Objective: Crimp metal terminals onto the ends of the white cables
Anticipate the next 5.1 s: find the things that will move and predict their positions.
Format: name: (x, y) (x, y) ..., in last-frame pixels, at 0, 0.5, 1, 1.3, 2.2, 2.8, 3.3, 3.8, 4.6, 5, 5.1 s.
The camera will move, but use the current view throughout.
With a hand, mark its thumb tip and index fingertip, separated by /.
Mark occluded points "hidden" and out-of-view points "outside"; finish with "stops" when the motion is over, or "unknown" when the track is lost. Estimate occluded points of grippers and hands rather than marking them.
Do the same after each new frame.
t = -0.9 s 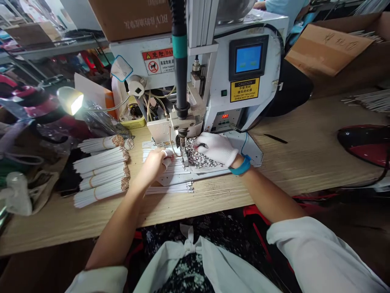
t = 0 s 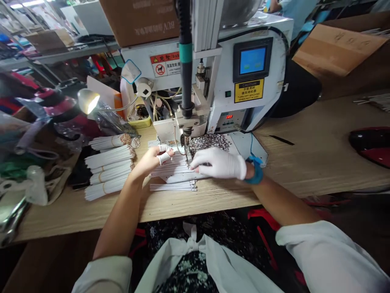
white cable: hidden hidden hidden (164, 179) (171, 160) (172, 153) (173, 153) (174, 153) hidden hidden hidden
left hand: (177, 154)/(169, 160) (145, 164)/(142, 169) (173, 182)/(177, 185) (175, 192)/(181, 196) (183, 161)/(175, 166) (186, 159)/(179, 161) (187, 157)/(180, 161) (188, 157)/(181, 161) (187, 163)/(182, 165) (174, 161)/(176, 160) (174, 159)/(177, 160)
right hand: (191, 169)/(186, 171) (184, 176)/(173, 174) (202, 143)/(199, 143) (200, 146)/(197, 146) (198, 145)/(195, 147) (191, 152)/(189, 148) (189, 153)/(189, 149) (188, 153)/(189, 149) (195, 146)/(196, 143) (199, 146)/(196, 147) (197, 147)/(195, 148)

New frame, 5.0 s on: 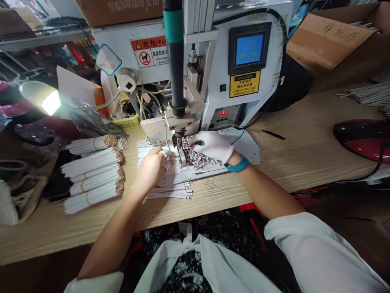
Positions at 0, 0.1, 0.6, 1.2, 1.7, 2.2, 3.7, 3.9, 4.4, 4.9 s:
white cable: (166, 156) (166, 157) (165, 155) (165, 156) (165, 154) (166, 154) (168, 189) stops
small metal terminal: hidden hidden hidden (182, 151) (181, 151) (181, 151) (184, 171) stops
left hand: (166, 162)/(168, 161) (166, 161)/(169, 161) (168, 159)/(170, 161) (176, 160)/(171, 163) (178, 159)/(173, 162) (177, 158)/(174, 162) (174, 160)/(172, 164) (177, 158)/(172, 163) stops
right hand: (193, 145)/(190, 146) (190, 146)/(188, 147) (194, 142)/(192, 146) (183, 154)/(183, 149) (183, 152)/(182, 150) (183, 153)/(182, 150) (189, 149)/(190, 148) (188, 149)/(186, 148) (184, 153)/(182, 148) (183, 152)/(182, 148)

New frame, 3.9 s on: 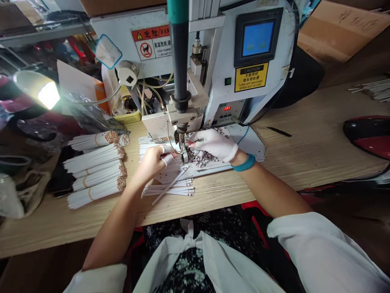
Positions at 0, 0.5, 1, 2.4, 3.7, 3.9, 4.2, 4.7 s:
white cable: (167, 155) (167, 152) (167, 152) (176, 171) hidden hidden hidden hidden
white cable: hidden hidden hidden hidden (168, 161) (165, 159) (165, 156) (169, 153)
left hand: (179, 155)/(174, 160) (179, 154)/(171, 159) (181, 155)/(175, 159) (172, 175)/(174, 177) (175, 160)/(174, 164) (180, 157)/(171, 162) (180, 155)/(169, 163) (183, 156)/(174, 159)
right hand: (190, 146)/(188, 145) (186, 149)/(184, 144) (185, 149)/(185, 145) (194, 153)/(191, 154) (189, 149)/(187, 147) (186, 151)/(185, 147) stops

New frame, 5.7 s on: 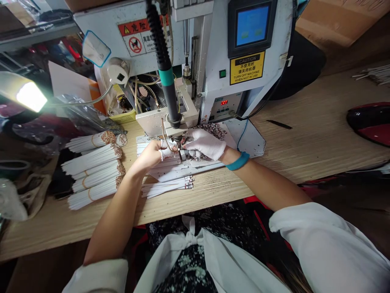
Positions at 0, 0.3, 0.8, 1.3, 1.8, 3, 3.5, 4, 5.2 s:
white cable: (165, 148) (165, 149) (153, 168) (155, 166) (169, 174) hidden hidden hidden hidden
white cable: hidden hidden hidden hidden hidden (164, 155) (164, 150) hidden (167, 163)
small metal terminal: (180, 145) (181, 144) (172, 141) (161, 139) hidden hidden hidden hidden hidden
left hand: (178, 153)/(172, 157) (179, 153)/(172, 156) (176, 157)/(171, 158) (165, 145)/(162, 148) (169, 178)/(172, 178) (178, 155)/(171, 161) (176, 153)/(170, 157) unknown
right hand: (182, 148)/(180, 144) (183, 147)/(182, 142) (197, 153)/(194, 156) (197, 159)/(197, 163) (198, 154)/(197, 158) (184, 146)/(182, 144) (183, 148)/(182, 144) (183, 148)/(182, 143) (193, 150)/(190, 152)

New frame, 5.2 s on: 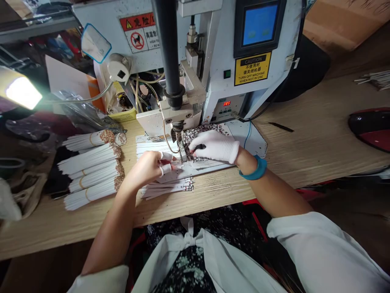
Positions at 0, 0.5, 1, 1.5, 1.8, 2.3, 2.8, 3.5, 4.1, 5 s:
white cable: hidden (165, 156) (163, 153) (166, 151) (166, 151) (166, 150) (170, 165) (163, 192) stops
white cable: hidden hidden hidden hidden hidden hidden hidden (167, 160) (164, 153) (166, 150)
small metal terminal: hidden (189, 145) (182, 146) (182, 146) (182, 146) (182, 146) (185, 165) hidden hidden hidden
small metal terminal: hidden hidden hidden hidden hidden hidden hidden (190, 145) (182, 146) (182, 146)
left hand: (176, 166)/(173, 166) (164, 158)/(170, 161) (177, 152)/(170, 158) (179, 154)/(170, 157) (180, 154)/(173, 157) (182, 154)/(174, 156) (180, 167)/(173, 168) (168, 161)/(170, 166) (181, 156)/(172, 159) (181, 154)/(173, 157)
right hand: (195, 151)/(191, 153) (189, 144)/(191, 146) (182, 148)/(182, 144) (183, 147)/(182, 144) (183, 148)/(182, 144) (182, 149)/(182, 144) (194, 141)/(193, 142) (190, 147)/(190, 146) (184, 148)/(182, 144) (183, 149)/(183, 143)

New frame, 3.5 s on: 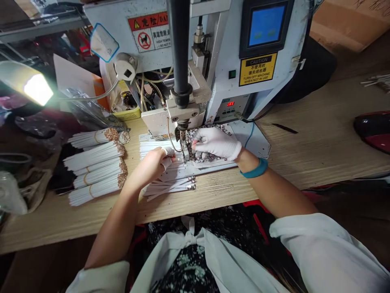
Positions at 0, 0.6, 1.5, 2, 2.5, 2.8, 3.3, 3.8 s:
white cable: (169, 159) (167, 152) (169, 149) (169, 148) (170, 161) (177, 177) hidden hidden
small metal terminal: (193, 144) (185, 145) (185, 145) (185, 146) (185, 163) hidden hidden hidden
left hand: (171, 160)/(172, 164) (184, 155)/(175, 158) (184, 153)/(176, 156) (186, 153)/(177, 154) (182, 166)/(175, 168) (173, 182)/(176, 181) (166, 153)/(171, 153) (168, 151)/(171, 155)
right hand: (193, 147)/(193, 146) (186, 148)/(185, 143) (186, 148)/(186, 142) (186, 149)/(185, 142) (194, 153)/(193, 153) (199, 145)/(194, 145) (197, 136)/(192, 137) (195, 138)/(195, 139)

